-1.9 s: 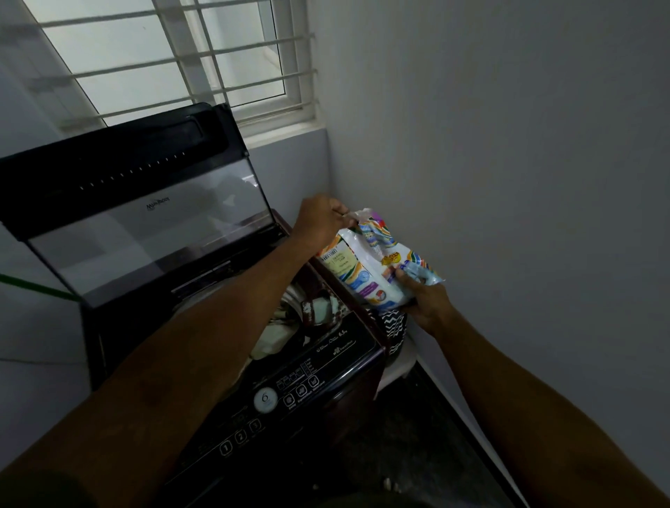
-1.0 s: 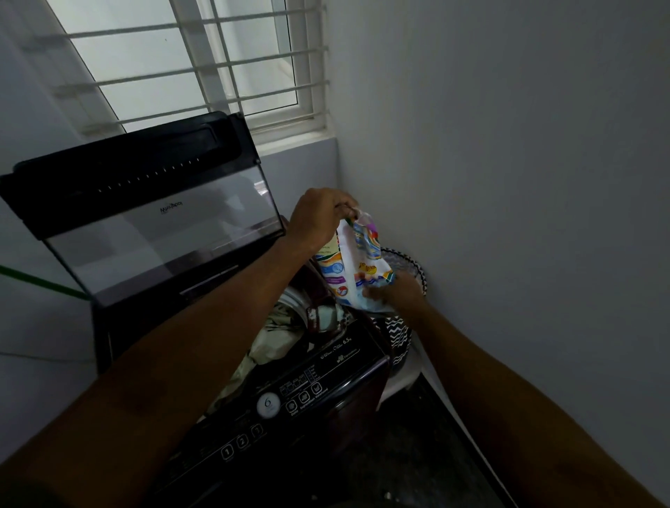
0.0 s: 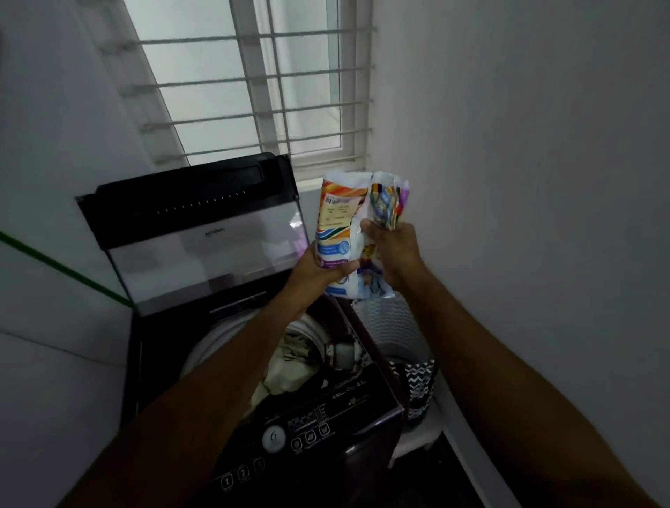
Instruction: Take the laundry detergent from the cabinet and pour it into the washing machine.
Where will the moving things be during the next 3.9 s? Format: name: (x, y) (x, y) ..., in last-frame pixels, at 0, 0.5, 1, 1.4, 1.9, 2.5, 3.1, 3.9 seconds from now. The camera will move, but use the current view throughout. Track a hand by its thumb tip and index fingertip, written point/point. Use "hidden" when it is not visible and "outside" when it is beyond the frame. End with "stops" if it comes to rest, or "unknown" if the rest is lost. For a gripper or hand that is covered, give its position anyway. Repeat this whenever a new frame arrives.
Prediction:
colorful detergent packet: (358, 230) (264, 159) (66, 121) outside outside hidden hidden hidden
left hand: (357, 269)/(347, 246) (277, 181)/(252, 177) (65, 139)/(30, 139) outside unknown
right hand: (361, 229)/(359, 222) (264, 235)/(250, 196) (87, 214)/(88, 169) outside outside unknown

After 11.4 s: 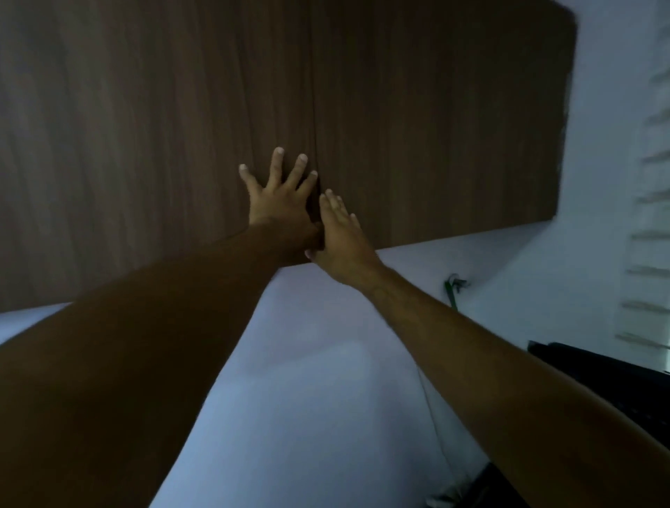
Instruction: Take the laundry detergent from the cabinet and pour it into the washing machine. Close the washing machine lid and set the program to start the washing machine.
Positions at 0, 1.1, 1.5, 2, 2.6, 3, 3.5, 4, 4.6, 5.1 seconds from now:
black glass washing machine lid: (607, 382) (607, 382) (654, 410) outside (646, 447) (635, 474) outside outside outside outside
left hand: (326, 225)/(315, 169) (585, 337)/(589, 319) outside outside outside outside/(650, 456) outside outside outside outside
right hand: (307, 245)/(323, 194) (662, 350)/(661, 339) outside outside outside outside outside outside outside outside

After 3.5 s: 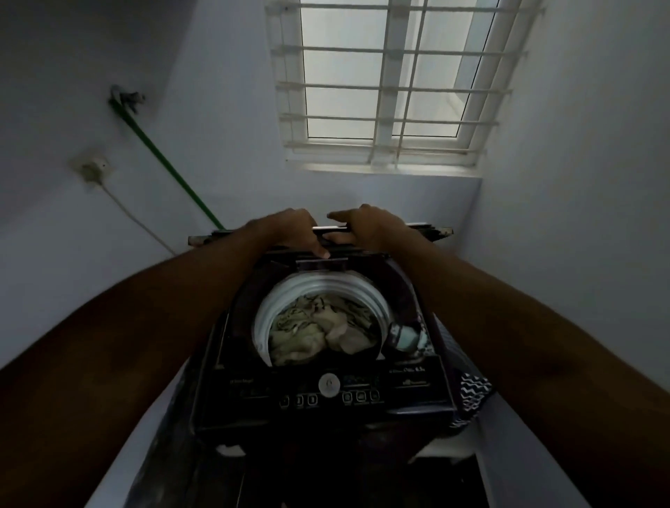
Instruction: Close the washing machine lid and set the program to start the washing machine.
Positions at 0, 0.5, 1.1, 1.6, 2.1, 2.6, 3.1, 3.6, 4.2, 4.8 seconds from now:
black glass washing machine lid: (322, 237) (325, 292) (326, 306) stops
left hand: (329, 261)/(313, 245) (340, 345)/(323, 309) (332, 365)/(320, 326) (331, 369)/(321, 329) (331, 371)/(321, 332) (331, 368)/(321, 332) (260, 311)/(255, 293) (161, 236)/(151, 220) (84, 186)/(80, 174) (89, 179)/(85, 149)
right hand: (324, 238)/(328, 213) (335, 343)/(335, 291) (339, 374)/(338, 318) (339, 371)/(335, 325) (339, 372)/(335, 327) (339, 372)/(336, 327) (284, 302)/(285, 293) (192, 222)/(187, 211) (134, 181)/(130, 172) (110, 177)/(108, 169)

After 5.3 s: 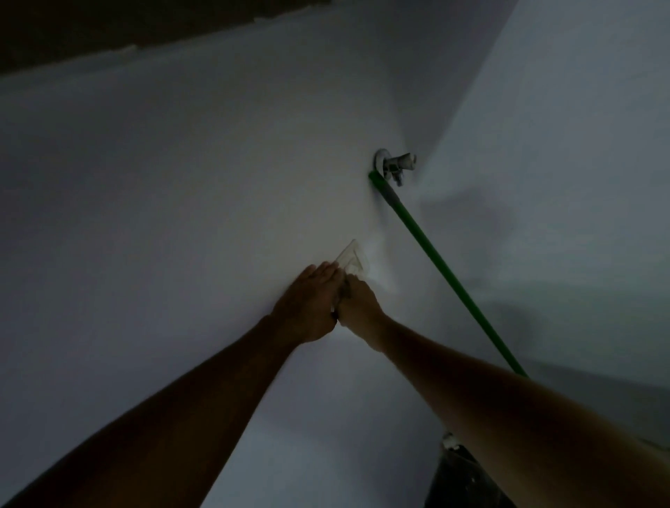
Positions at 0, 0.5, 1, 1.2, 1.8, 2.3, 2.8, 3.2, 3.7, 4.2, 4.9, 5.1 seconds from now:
left hand: (340, 305)/(341, 261) (343, 302)/(333, 251) (360, 296)/(341, 246) (398, 311)/(383, 258) outside unknown
right hand: (335, 295)/(335, 292) (357, 302)/(362, 277) (384, 298)/(384, 255) (412, 300)/(407, 252) outside unknown

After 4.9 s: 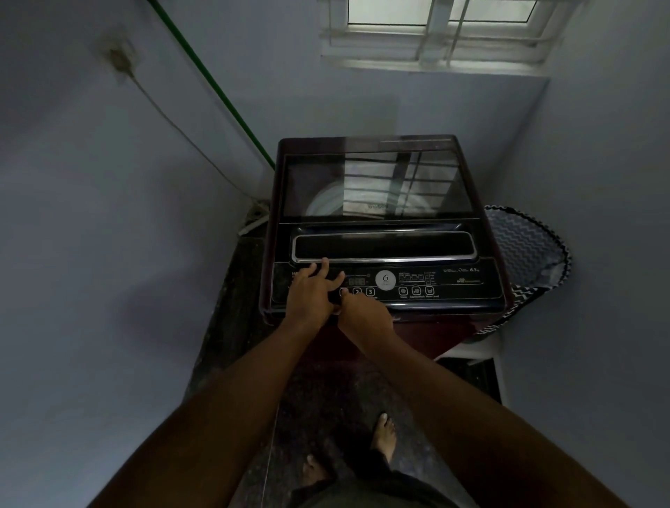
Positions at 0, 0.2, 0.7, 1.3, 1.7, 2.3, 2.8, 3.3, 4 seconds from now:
left hand: (343, 297)/(342, 272) (335, 297)/(344, 273) (342, 308)/(341, 273) (343, 310)/(343, 270) (341, 311)/(347, 265) (339, 312)/(351, 264) stops
right hand: (342, 303)/(345, 303) (330, 297)/(332, 286) (350, 334)/(349, 290) (363, 330)/(352, 289) (370, 326)/(362, 284) (363, 316)/(361, 283) (355, 307)/(358, 304) (354, 308)/(357, 296) (356, 301)/(356, 296)

